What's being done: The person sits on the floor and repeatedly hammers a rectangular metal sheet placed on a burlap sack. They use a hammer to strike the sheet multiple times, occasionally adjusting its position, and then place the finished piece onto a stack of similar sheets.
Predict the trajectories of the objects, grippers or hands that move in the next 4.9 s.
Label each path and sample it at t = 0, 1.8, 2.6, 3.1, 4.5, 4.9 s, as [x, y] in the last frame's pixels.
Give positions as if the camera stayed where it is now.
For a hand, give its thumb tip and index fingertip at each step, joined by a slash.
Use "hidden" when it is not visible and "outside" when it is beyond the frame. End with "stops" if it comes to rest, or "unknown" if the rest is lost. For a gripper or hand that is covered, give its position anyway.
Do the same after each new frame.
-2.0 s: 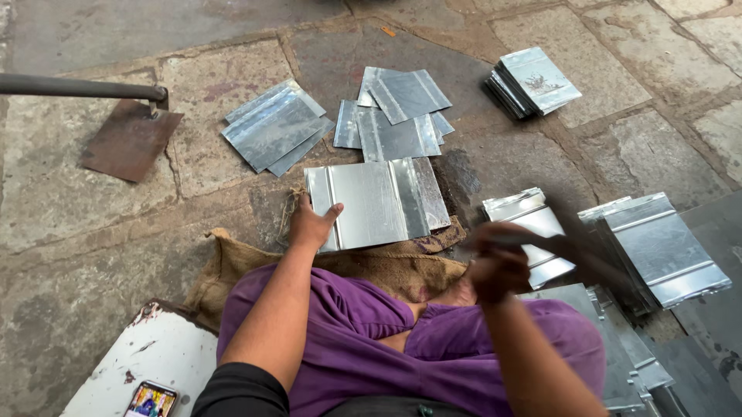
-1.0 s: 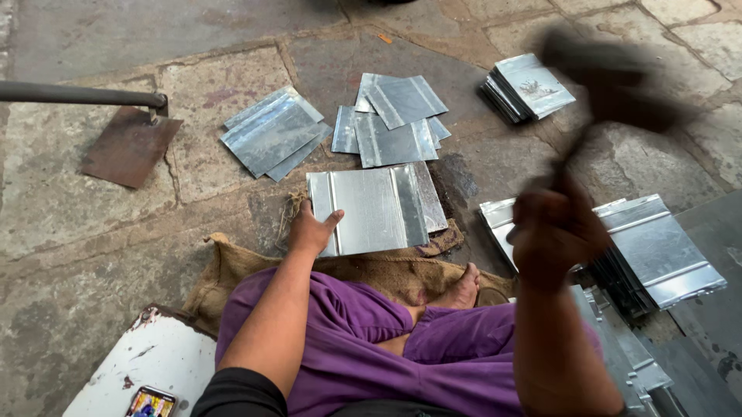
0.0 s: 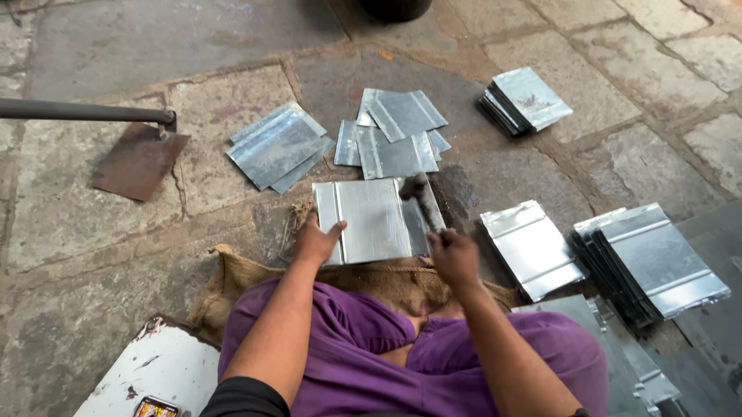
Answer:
ball-peen hammer: [425, 211] [436, 193] [436, 178] [424, 196] [418, 218] [473, 204]
right hand: [442, 228]/[437, 228] [453, 217]/[450, 219] [444, 207]/[443, 208] [433, 212]/[436, 211] [430, 236]/[430, 237] [464, 233]/[458, 221]

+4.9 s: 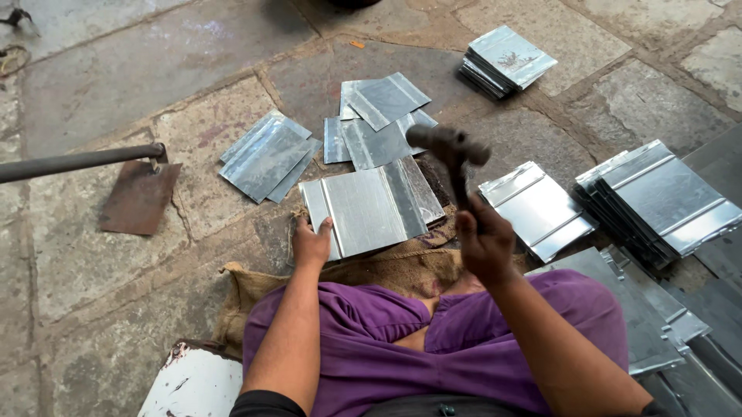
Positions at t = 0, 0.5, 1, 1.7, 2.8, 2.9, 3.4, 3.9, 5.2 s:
ball-peen hammer: [459, 185] [420, 222] [489, 195] [453, 208] [530, 206] [500, 220] [517, 222] [486, 220] [412, 231]
ridged rectangular metal sheet: [362, 211] [357, 210] [351, 204] stops
left hand: [331, 219]/[312, 221] [327, 218]/[315, 217] [315, 214]/[315, 210] [308, 229]/[297, 235] [334, 212]/[296, 220] [334, 212]/[293, 220] [329, 213]/[300, 224] stops
right hand: [454, 216]/[448, 204] [433, 239]/[435, 237] [480, 208]/[475, 204] [451, 226]/[455, 218] [487, 230]/[496, 208] [459, 236]/[466, 220] [478, 233]/[483, 215] [455, 232]/[453, 222] [419, 239]/[420, 227]

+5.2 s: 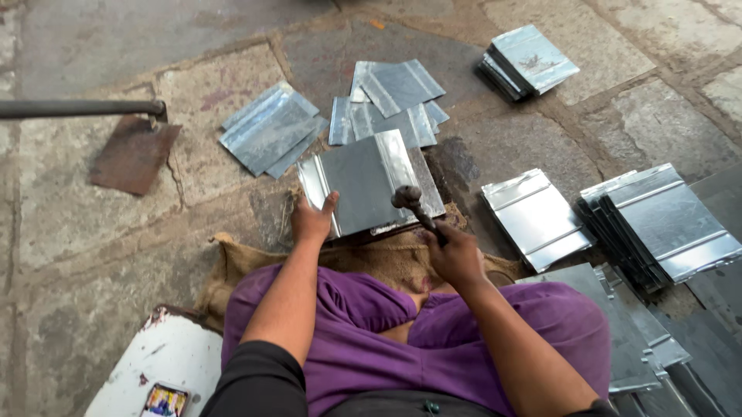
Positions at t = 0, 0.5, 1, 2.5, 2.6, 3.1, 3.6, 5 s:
ball-peen hammer: [425, 220] [428, 218] [474, 212] [528, 197] [544, 222] [540, 187] [515, 182] [424, 209]
ridged rectangular metal sheet: [359, 184] [363, 192] [364, 192] [367, 199] [368, 200] [365, 197] [371, 203] [369, 211]
left hand: [340, 197]/[309, 200] [340, 200]/[310, 202] [341, 202]/[310, 201] [340, 209]/[316, 206] [341, 207]/[315, 205] [340, 207]/[315, 205] [343, 208]/[318, 208] [343, 218]/[322, 221]
right hand: [431, 229]/[434, 217] [435, 235]/[439, 221] [455, 226]/[454, 212] [499, 220]/[502, 198] [495, 228]/[503, 205] [498, 205]/[502, 184] [506, 208]/[504, 185] [441, 222]/[442, 211]

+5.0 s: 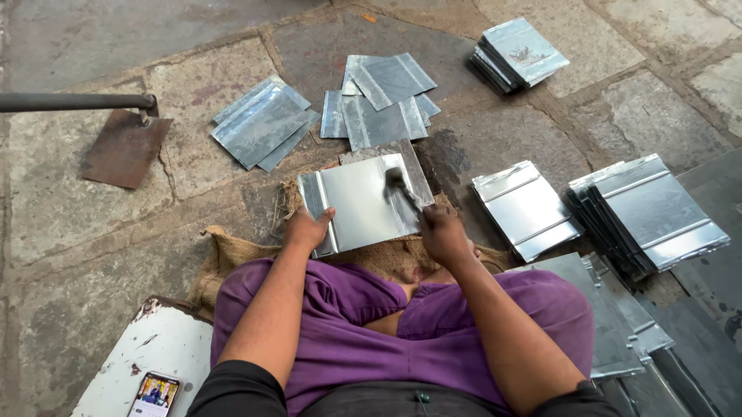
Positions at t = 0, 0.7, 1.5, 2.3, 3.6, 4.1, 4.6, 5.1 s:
ball-peen hammer: [412, 200] [441, 164] [515, 181] [430, 180] [469, 152] [455, 154] [469, 146] [485, 155]
right hand: [429, 213]/[430, 202] [443, 190]/[447, 180] [476, 198]/[484, 176] [431, 199]/[435, 189] [452, 178]/[455, 165] [445, 178]/[447, 169] [455, 176]/[456, 164] [477, 186]/[472, 170]

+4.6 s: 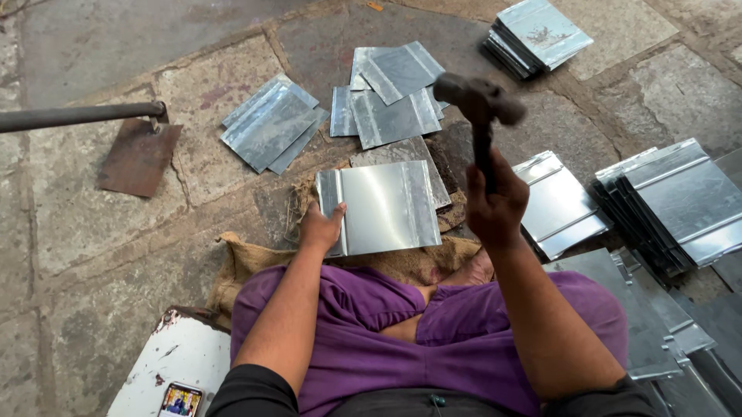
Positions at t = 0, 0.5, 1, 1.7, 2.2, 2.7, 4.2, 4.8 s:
ball-peen hammer: [482, 142] [499, 151] [476, 154] [455, 200] [463, 207] [521, 176] [495, 173] [495, 173]
ridged rectangular metal sheet: [378, 208] [377, 204] [372, 202] [368, 190] [363, 184] [386, 202] [367, 164] [375, 206]
left hand: [344, 208]/[325, 213] [342, 203]/[324, 210] [337, 201]/[321, 207] [333, 193]/[320, 199] [316, 188]/[316, 198] [318, 215]/[357, 195] [312, 150]/[309, 152] [417, 171]/[401, 143]
right hand: [468, 174]/[469, 161] [491, 184]/[486, 167] [480, 184]/[471, 176] [446, 219]/[450, 214] [469, 222]/[476, 224] [514, 192]/[516, 193] [490, 182]/[485, 183] [487, 183]/[484, 185]

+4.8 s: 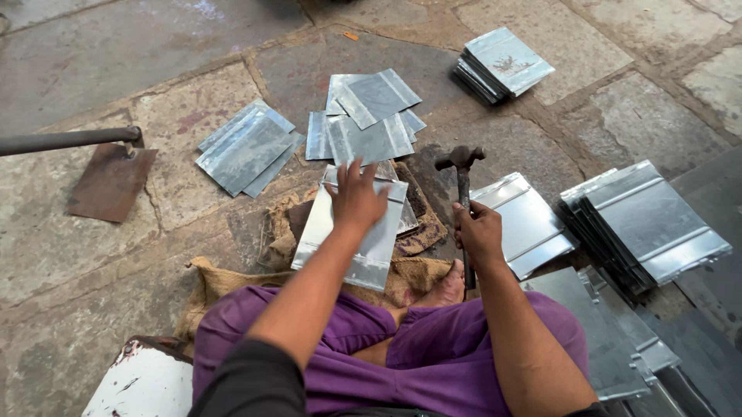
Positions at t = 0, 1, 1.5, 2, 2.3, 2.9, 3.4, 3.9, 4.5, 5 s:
ball-peen hammer: [464, 195] [415, 211] [408, 213] [408, 214] [407, 215] [420, 216] [622, 219] [420, 210] [423, 205] [414, 225]
ridged rectangular metal sheet: [350, 227] [329, 219] [329, 219] [329, 219] [329, 219] [356, 213] [334, 208] stops
left hand: [390, 192]/[374, 166] [277, 288]/[285, 287] unknown
right hand: [456, 204]/[454, 206] [417, 231]/[424, 225] [411, 234]/[420, 227] [411, 236]/[423, 228] [409, 237]/[421, 231] [417, 236]/[430, 225] [567, 225]/[554, 218] [422, 233]/[429, 212] [428, 230]/[431, 220] [423, 236]/[427, 230]

